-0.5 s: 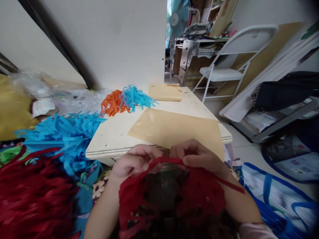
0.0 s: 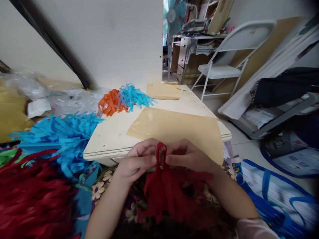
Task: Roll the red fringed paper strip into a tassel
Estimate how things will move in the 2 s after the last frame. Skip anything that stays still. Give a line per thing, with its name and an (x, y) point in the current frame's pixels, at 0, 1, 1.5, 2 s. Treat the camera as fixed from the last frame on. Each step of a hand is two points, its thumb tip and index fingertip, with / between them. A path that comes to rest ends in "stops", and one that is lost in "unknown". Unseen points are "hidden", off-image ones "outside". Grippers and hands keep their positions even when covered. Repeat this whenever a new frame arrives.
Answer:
red fringed paper strip: (164, 185) (163, 173) (168, 167) (167, 160)
left hand: (156, 161)/(159, 152) (161, 159)/(160, 154) (164, 151)/(163, 145) (160, 161)/(157, 161)
right hand: (165, 160)/(166, 165) (162, 156)/(161, 160) (165, 150)/(166, 155) (169, 159)/(170, 162)

